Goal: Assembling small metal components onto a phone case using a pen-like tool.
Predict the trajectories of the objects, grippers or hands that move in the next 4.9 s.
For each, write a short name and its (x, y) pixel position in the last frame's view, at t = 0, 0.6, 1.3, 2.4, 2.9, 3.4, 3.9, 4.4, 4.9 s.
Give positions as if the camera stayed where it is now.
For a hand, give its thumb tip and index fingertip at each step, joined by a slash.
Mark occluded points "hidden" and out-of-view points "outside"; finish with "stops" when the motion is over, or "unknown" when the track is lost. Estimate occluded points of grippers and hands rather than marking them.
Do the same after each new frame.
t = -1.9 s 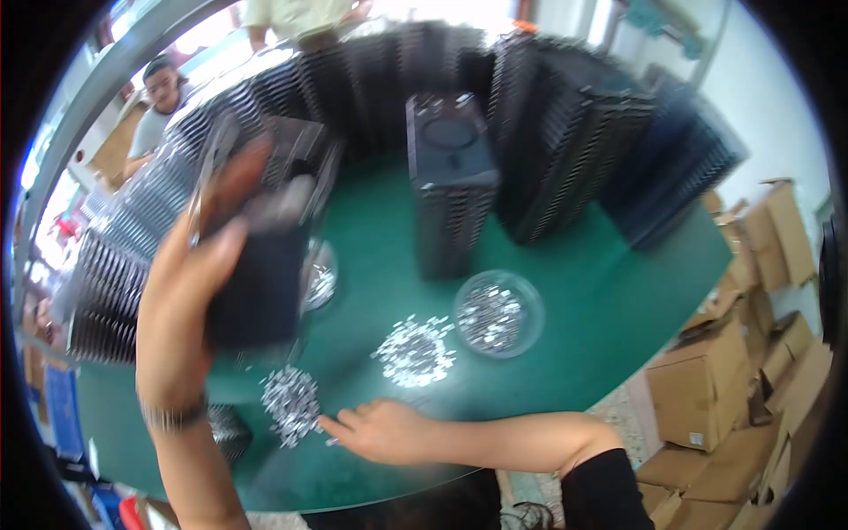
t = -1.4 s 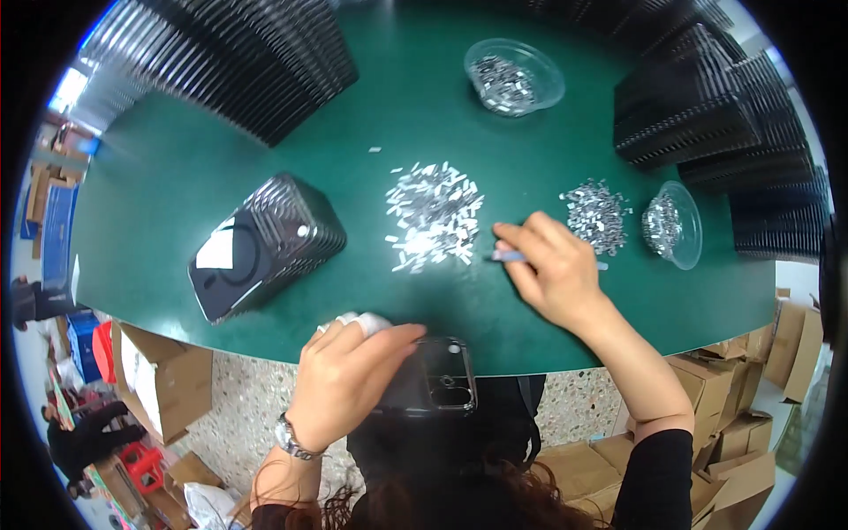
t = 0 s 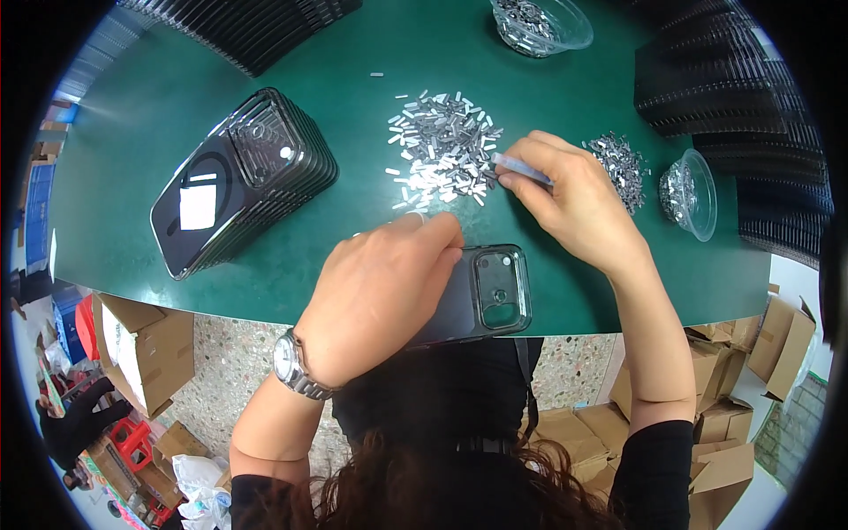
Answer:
pale blue pen-like tool: (533, 174) (516, 255) (547, 253) (520, 252) (554, 252) (538, 251) (574, 274) (618, 259) (627, 242)
clear phone case with dark back: (444, 294) (440, 297) (444, 293) (444, 295) (451, 291) (443, 295) (440, 303) (467, 314) (471, 313)
left hand: (447, 254)/(438, 250) (431, 252)/(430, 243) (453, 253)/(435, 248) (451, 252)/(448, 242) (458, 245)/(442, 242) (447, 253)/(433, 243) (445, 264)/(453, 248) (476, 275)/(482, 271) (482, 272)/(484, 266)
right hand: (511, 175)/(509, 164) (491, 263)/(478, 243) (489, 261)/(490, 233) (492, 257)/(498, 241) (508, 259)/(504, 224) (492, 259)/(478, 234) (539, 266)/(548, 228) (607, 249)/(605, 220) (610, 237)/(608, 229)

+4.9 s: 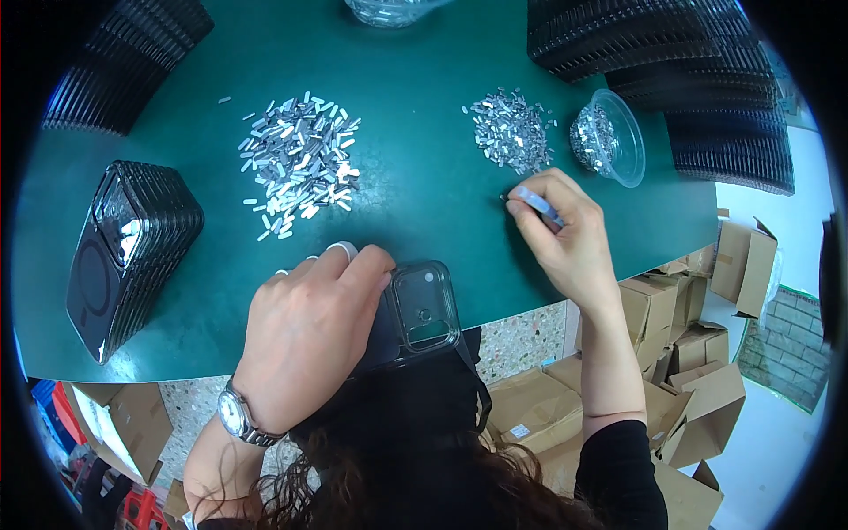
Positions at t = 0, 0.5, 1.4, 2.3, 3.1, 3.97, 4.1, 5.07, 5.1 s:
pale blue pen-like tool: (541, 207) (536, 201) (472, 267) (483, 271) (444, 208) (432, 204) (443, 204) (436, 233) (446, 243)
clear phone case with dark back: (376, 322) (381, 320) (376, 320) (367, 337) (99, 257) (89, 266) stops
clear phone case with dark back: hidden hidden hidden hidden hidden (709, 2) (709, 2) (298, 206) (271, 247)
left hand: (372, 280)/(373, 273) (381, 270)/(376, 268) (391, 277)/(376, 272) (373, 331)/(366, 294) (151, 310)/(75, 201) unknown
right hand: (519, 205)/(515, 196) (506, 207)/(505, 198) (435, 279)/(423, 239) (424, 285)/(421, 258) (389, 234)/(366, 207) (346, 254)/(345, 236) (348, 253)/(347, 232) (383, 266)/(384, 247) (385, 271)/(395, 252)

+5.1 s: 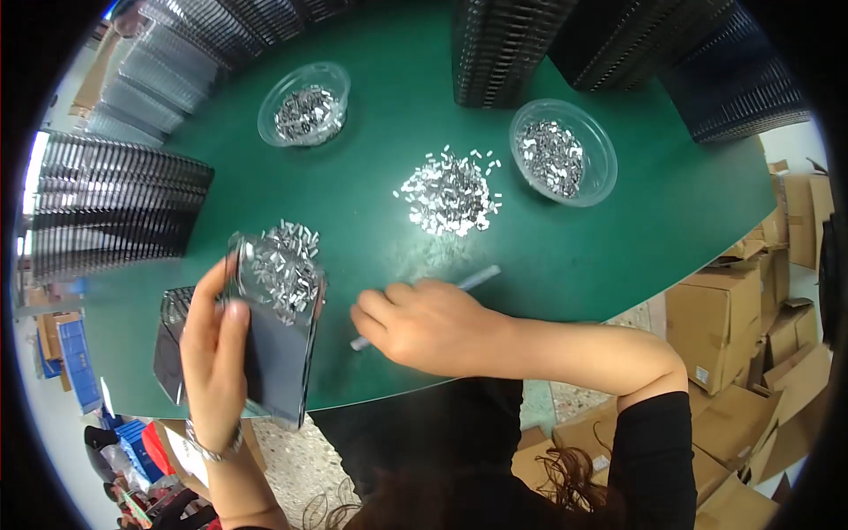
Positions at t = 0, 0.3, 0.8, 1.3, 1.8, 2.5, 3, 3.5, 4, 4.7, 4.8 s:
pale blue pen-like tool: (427, 306) (526, 252) (552, 239) (534, 239) (504, 275) (425, 339) (429, 344) (455, 338) (452, 337) (448, 327) (451, 326)
clear phone case with dark back: (274, 331) (348, 392) (395, 376) (399, 375) (399, 378) (404, 378) (396, 382) (384, 381) (385, 378) stops
left hand: (230, 303)/(225, 254) (316, 362)/(316, 352) (379, 345)/(380, 338) (381, 345)/(380, 339) (380, 345)/(382, 336) (381, 338)/(380, 333) (384, 352)/(372, 344) (388, 351)/(373, 348) (378, 352)/(369, 348) (373, 345)/(366, 344) (373, 343)/(365, 343)
right hand: (376, 336)/(381, 321) (520, 252)/(506, 229) (528, 238)/(525, 226) (517, 241)/(519, 234) (467, 292)/(476, 292) (419, 336)/(405, 329) (417, 344)/(406, 334) (417, 350)/(406, 329) (412, 347)/(402, 330) (409, 344)/(400, 326) (408, 341)/(401, 324)

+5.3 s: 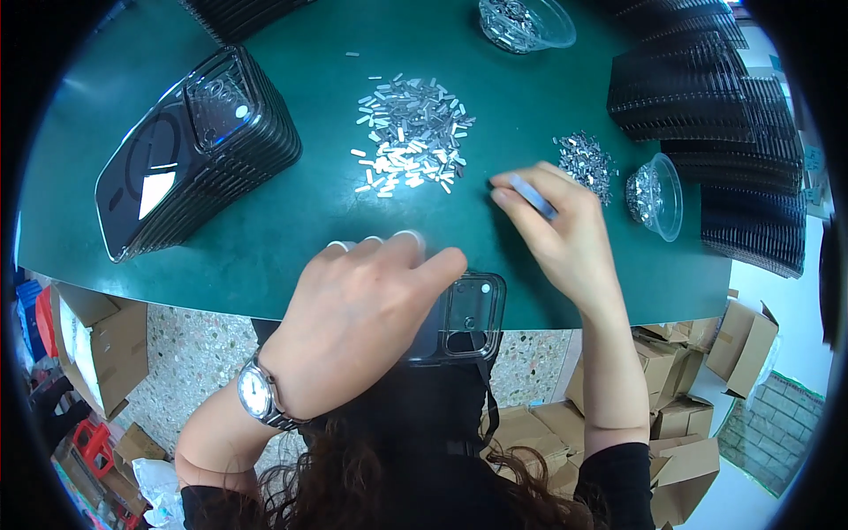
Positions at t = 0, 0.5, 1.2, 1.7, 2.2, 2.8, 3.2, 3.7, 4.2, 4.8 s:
pale blue pen-like tool: (534, 197) (500, 185) (495, 239) (479, 270) (506, 269) (548, 289) (556, 217) (547, 210) (535, 216) (540, 211)
clear phone case with dark back: (421, 321) (406, 309) (413, 312) (409, 315) (408, 311) (415, 314) (257, 132) (157, 157) (162, 145) (157, 150)
left hand: (430, 283)/(432, 276) (422, 268)/(413, 263) (405, 264)/(399, 258) (403, 266)/(398, 256) (413, 270)/(401, 261) (433, 345)/(410, 286) (252, 260)/(192, 66) (152, 245)/(116, 93) (188, 233)/(158, 77) (176, 242)/(138, 54)
right hand: (501, 200)/(501, 190) (477, 186)/(480, 180) (466, 247)/(464, 231) (451, 269)/(450, 254) (450, 274)/(449, 250) (492, 290)/(505, 265) (505, 218)/(476, 187) (487, 220)/(462, 194) (482, 226)/(461, 203) (490, 219)/(466, 195)

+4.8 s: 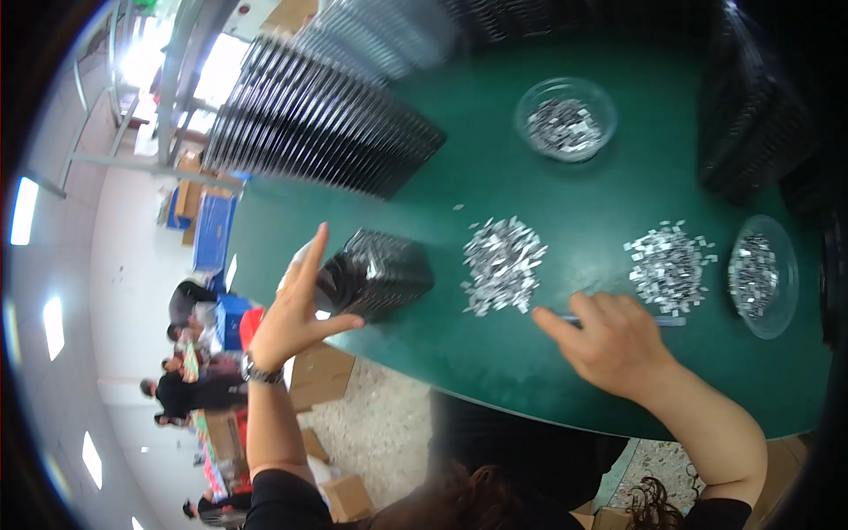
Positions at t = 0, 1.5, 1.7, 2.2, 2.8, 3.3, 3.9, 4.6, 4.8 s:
pale blue pen-like tool: (620, 319) (615, 323) (616, 324) (611, 311) (542, 386) (555, 380) (575, 382) (659, 350) (673, 335)
clear phone case with dark back: hidden (466, 390) (492, 396) (493, 395) (492, 396) (500, 397) (499, 393) stops
left hand: (359, 327)/(319, 228) (458, 365)/(466, 354) (494, 371)/(502, 361) (503, 374)/(507, 366) (499, 368)/(498, 360) (510, 369)/(500, 362) (504, 364)/(492, 359) (507, 368)/(504, 364) (508, 367)/(502, 364)
right hand: (572, 329)/(546, 311) (582, 328)/(547, 286) (590, 324)/(554, 290) (589, 309)/(592, 301) (525, 376)/(519, 367) (540, 377)/(534, 361) (538, 375)/(532, 355) (652, 341)/(644, 313) (655, 326)/(656, 311)

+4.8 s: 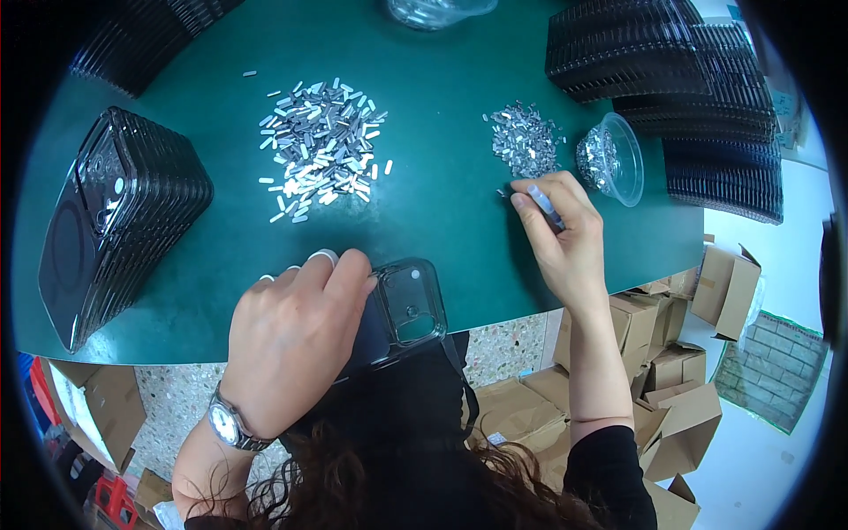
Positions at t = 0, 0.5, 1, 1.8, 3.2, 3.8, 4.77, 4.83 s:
pale blue pen-like tool: (546, 207) (548, 198) (486, 240) (430, 275) hidden (472, 210) (423, 218) (427, 217)
clear phone case with dark back: (367, 321) (368, 318) (366, 324) (368, 328) (314, 297) (82, 231) hidden hidden
left hand: (355, 286)/(346, 284) (361, 284)/(348, 284) (361, 276)/(350, 274) (359, 284)/(345, 279) (336, 414)/(260, 251) (109, 315)/(55, 175) (686, 34)/outside (689, 39)/outside
right hand: (522, 200)/(518, 185) (518, 197)/(517, 190) (463, 242)/(463, 229) (413, 274)/(408, 258) (425, 219)/(410, 181) (420, 225)/(375, 212) (391, 249)/(337, 225) (393, 250)/(339, 224)

